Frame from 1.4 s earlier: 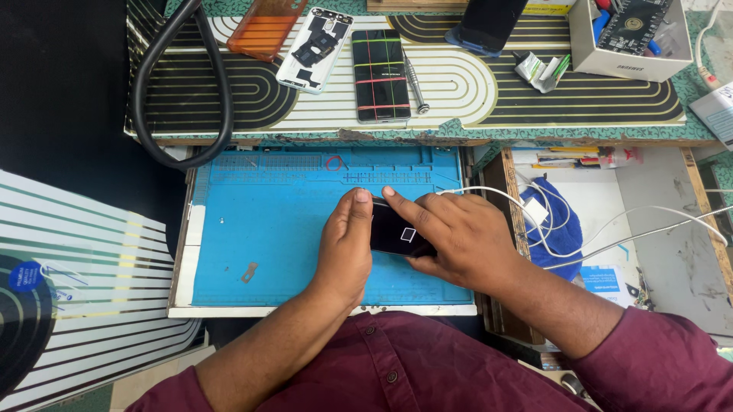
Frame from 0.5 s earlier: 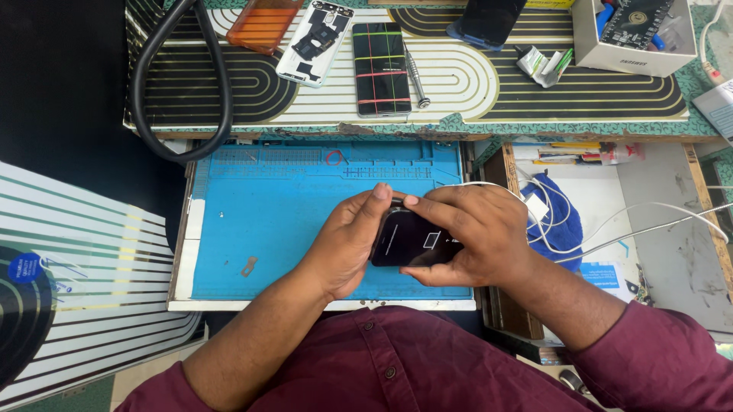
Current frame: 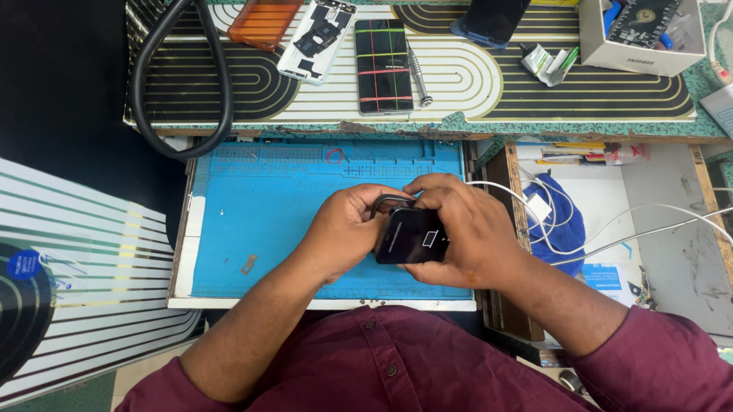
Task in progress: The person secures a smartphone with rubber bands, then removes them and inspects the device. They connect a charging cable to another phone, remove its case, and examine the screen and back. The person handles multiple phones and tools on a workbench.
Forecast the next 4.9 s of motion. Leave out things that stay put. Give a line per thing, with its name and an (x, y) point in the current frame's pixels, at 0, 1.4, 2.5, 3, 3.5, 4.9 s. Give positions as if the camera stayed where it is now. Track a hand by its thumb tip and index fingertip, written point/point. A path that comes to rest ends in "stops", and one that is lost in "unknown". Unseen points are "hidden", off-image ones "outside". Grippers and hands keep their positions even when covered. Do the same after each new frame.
blue iPhone: (424, 237) (472, 192) (424, 236) (313, 194) (298, 200) (311, 204)
clear phone case with black rim: (395, 203) (283, 202) (292, 204) stops
left hand: (399, 213)/(409, 202) (256, 181)/(255, 155) (386, 213)/(397, 201) (262, 152)/(286, 166) (251, 153)/(277, 169) (266, 158)/(288, 174)
right hand: (403, 259)/(427, 203) (540, 152)/(437, 154) (441, 219)/(391, 210) (416, 227)/(402, 213) (376, 140)/(378, 82) (390, 140)/(377, 118)

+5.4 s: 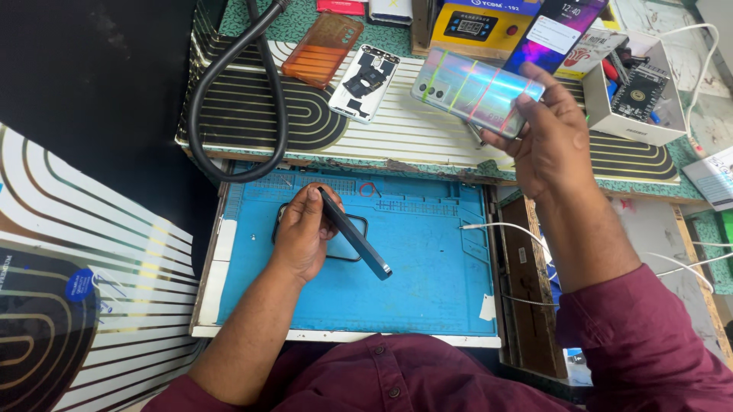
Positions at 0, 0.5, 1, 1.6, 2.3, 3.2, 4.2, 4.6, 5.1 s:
phone wrapped in rubber bands: (478, 92) (406, 127) (428, 170) (461, 167) (446, 148) (455, 166) (458, 152) (457, 152) (439, 130)
right hand: (522, 97)/(524, 69) (448, 159)/(422, 127) (439, 179)/(420, 144) (497, 176)/(419, 124) (511, 142)/(422, 123) (489, 160)/(428, 137) (482, 153)/(455, 155) (479, 151)/(452, 153) (431, 171)/(433, 123)

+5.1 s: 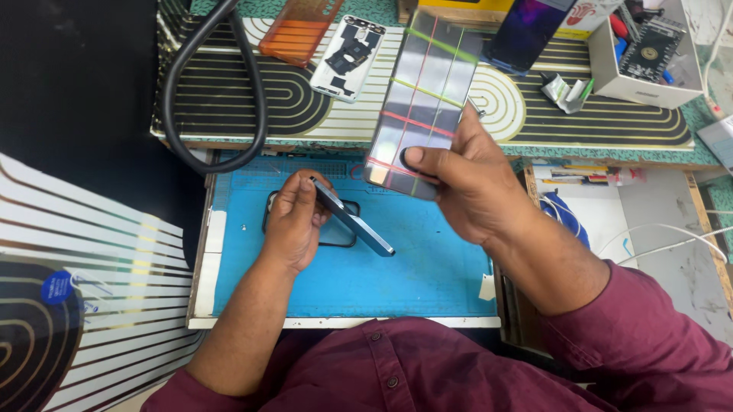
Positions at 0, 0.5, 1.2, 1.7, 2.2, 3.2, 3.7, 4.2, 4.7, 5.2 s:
blue iPhone: (352, 216) (348, 216) (346, 214) (353, 218) (360, 227) (400, 214) (467, 155) (468, 179) (455, 175) (461, 173)
phone wrapped in rubber bands: (423, 105) (372, 30) outside outside stops
left hand: (306, 179)/(322, 188) (302, 178)/(318, 188) (299, 175)/(317, 187) (307, 178)/(323, 188) (318, 187)/(332, 197) (363, 174)/(367, 176) (416, 105)/(439, 98) (413, 163)/(439, 142) (400, 133)/(426, 144) (397, 128)/(431, 141)
right hand: (415, 151)/(417, 97) (384, 35)/(379, 29) outside (387, 59)/(382, 35) (508, 119)/(516, 94) (539, 205)/(493, 173) (510, 170)/(483, 164) (504, 186)/(476, 164) (513, 176)/(448, 208) (508, 171)/(451, 195)

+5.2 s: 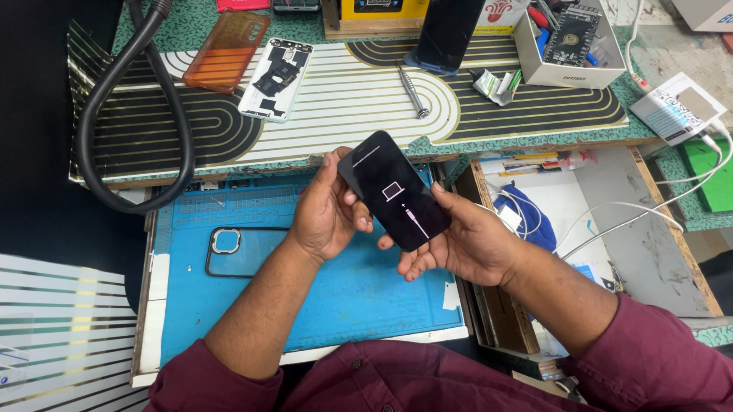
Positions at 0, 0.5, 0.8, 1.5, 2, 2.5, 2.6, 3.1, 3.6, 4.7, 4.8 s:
blue iPhone: (394, 190) (389, 195) (379, 207) (377, 211) (372, 217) (374, 216) (375, 216) (378, 213) (386, 208) stops
left hand: (323, 153)/(362, 161) (322, 157)/(392, 164) (301, 156)/(395, 176) (316, 164)/(385, 181) (294, 165)/(376, 186) (288, 169)/(379, 179) (287, 170)/(378, 180) (283, 177)/(381, 176) (296, 192)/(387, 175) (306, 193)/(384, 176) (306, 193)/(384, 174)
right hand: (438, 183)/(388, 212) (431, 187)/(381, 221) (423, 195)/(376, 230) (421, 201)/(384, 239) (414, 195)/(376, 239) (415, 193)/(374, 228) (415, 193)/(374, 228) (419, 191)/(375, 227) (426, 189)/(385, 222) (433, 179)/(387, 230) (434, 178)/(388, 232)

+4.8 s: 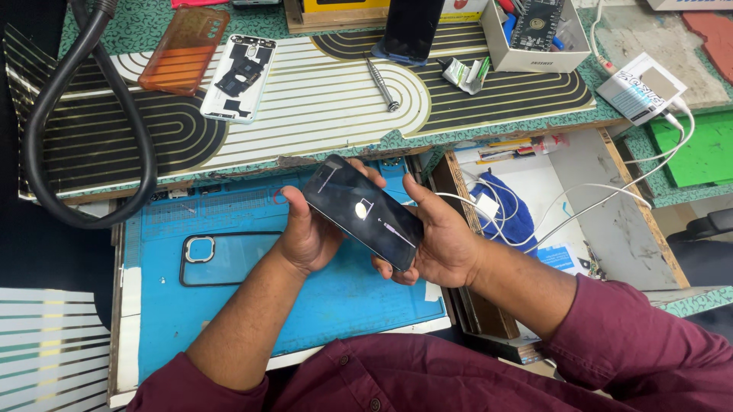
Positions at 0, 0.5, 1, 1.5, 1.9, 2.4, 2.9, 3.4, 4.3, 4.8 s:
blue iPhone: (365, 212) (363, 212) (360, 214) (361, 214) (362, 215) (361, 198) (366, 191) (368, 192) (362, 195) (361, 197)
left hand: (279, 196)/(361, 172) (278, 190)/(365, 173) (274, 192)/(364, 172) (276, 190)/(367, 172) (275, 188)/(366, 171) (294, 190)/(352, 164) (341, 185)/(335, 128) (346, 206)/(334, 128) (340, 211)/(361, 161) (325, 208)/(359, 158)
right hand: (412, 173)/(368, 230) (418, 170)/(363, 233) (414, 173)/(363, 234) (415, 174)/(364, 238) (412, 177)/(361, 231) (379, 245)/(371, 185) (384, 229)/(371, 194) (383, 240)/(373, 185) (375, 251)/(368, 191) (390, 231)/(372, 193)

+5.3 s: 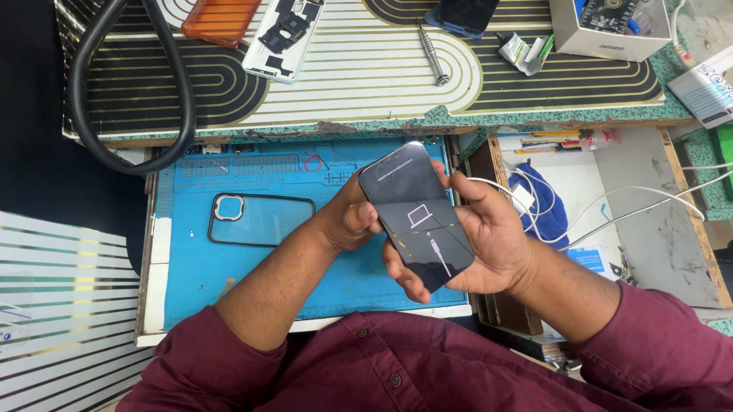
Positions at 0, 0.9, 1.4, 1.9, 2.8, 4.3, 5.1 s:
blue iPhone: (417, 216) (436, 239) (436, 237) (437, 233) (436, 236) stops
left hand: (368, 214)/(434, 166) (383, 245)/(445, 189) (383, 241)/(442, 191) (389, 235)/(440, 191) (389, 242)/(438, 190) (388, 254)/(434, 199) (389, 252)/(436, 197)
right hand: (458, 171)/(379, 230) (468, 199)/(396, 261) (469, 195)/(394, 256) (466, 191)/(401, 255) (464, 196)/(400, 260) stops

